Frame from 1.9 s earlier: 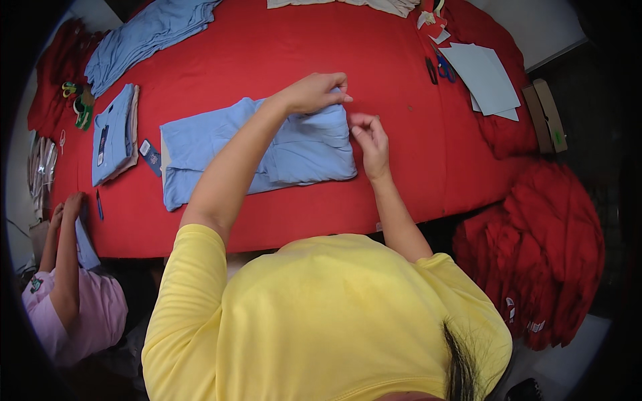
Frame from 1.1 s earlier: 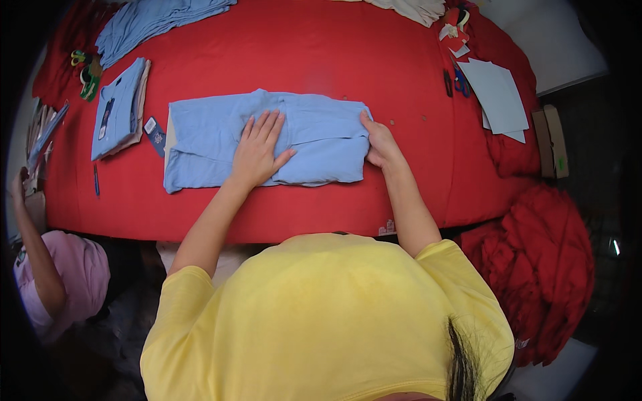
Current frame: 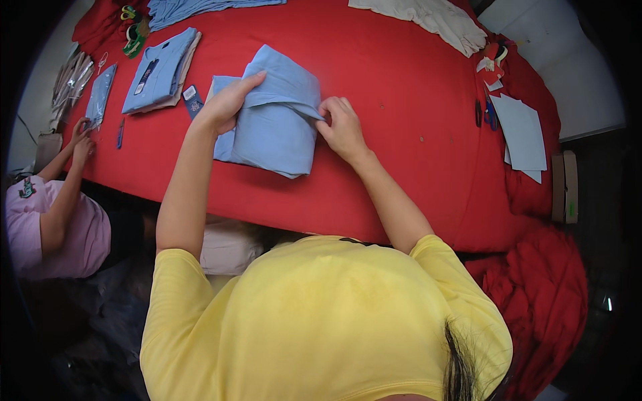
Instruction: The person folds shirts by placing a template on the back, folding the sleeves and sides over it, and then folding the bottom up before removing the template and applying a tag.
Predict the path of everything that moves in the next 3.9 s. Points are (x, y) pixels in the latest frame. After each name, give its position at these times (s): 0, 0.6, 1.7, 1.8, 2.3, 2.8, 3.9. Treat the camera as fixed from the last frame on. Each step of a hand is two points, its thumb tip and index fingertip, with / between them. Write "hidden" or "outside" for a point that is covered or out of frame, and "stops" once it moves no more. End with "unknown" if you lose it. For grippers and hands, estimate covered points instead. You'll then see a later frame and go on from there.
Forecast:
light blue buttoned shirt with hang tag: (271, 118) (264, 129) (289, 125) (293, 127) (307, 126) (323, 123) (343, 111)
left hand: (265, 73)/(275, 85) (246, 105)/(240, 114) (244, 119)/(234, 121) (245, 117)/(236, 121) (261, 139)/(254, 143) (282, 114)/(270, 112) (306, 140)/(300, 140)
right hand: (320, 124)/(323, 116) (306, 148)/(308, 142) (343, 126)/(340, 123) (341, 129)/(343, 127) (361, 126)/(361, 102) (306, 135)/(313, 103) (376, 145)/(382, 143)

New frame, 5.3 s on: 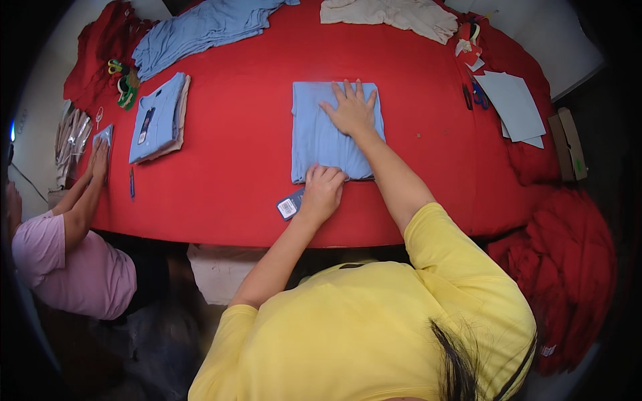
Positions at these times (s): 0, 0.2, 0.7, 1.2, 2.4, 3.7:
light blue buttoned shirt with hang tag: (336, 130) (335, 131) (337, 132) (343, 123) (315, 154) (162, 134)
light blue long-sleeved shirt: (206, 28) (206, 28) (206, 28) (206, 28) (206, 28) (192, 30)
left hand: (340, 182)/(344, 178) (306, 165)/(297, 159) (308, 168)/(294, 154) (282, 132)/(295, 109) (268, 108)/(267, 103) (177, 105)/(166, 100)
right hand: (324, 104)/(336, 82) (348, 119)/(353, 99) (375, 182)/(369, 165) (415, 126)/(402, 112) (338, 100)/(337, 95) (221, 33)/(219, 28)

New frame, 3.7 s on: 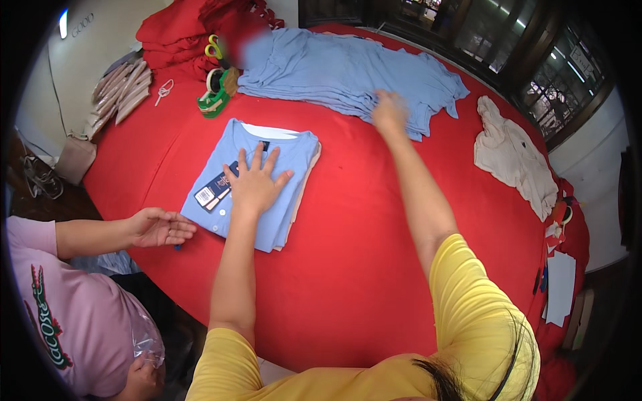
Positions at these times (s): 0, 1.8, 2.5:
light blue buttoned shirt with hang tag: (251, 185) hidden (154, 318)
light blue long-sleeved shirt: (346, 72) outside (462, 267)
left hand: (294, 171)/(278, 148) outside/(335, 361) (375, 304)/(358, 285)
right hand: (380, 105)/(379, 95) (569, 317)/(569, 319) (500, 315)/(508, 306)

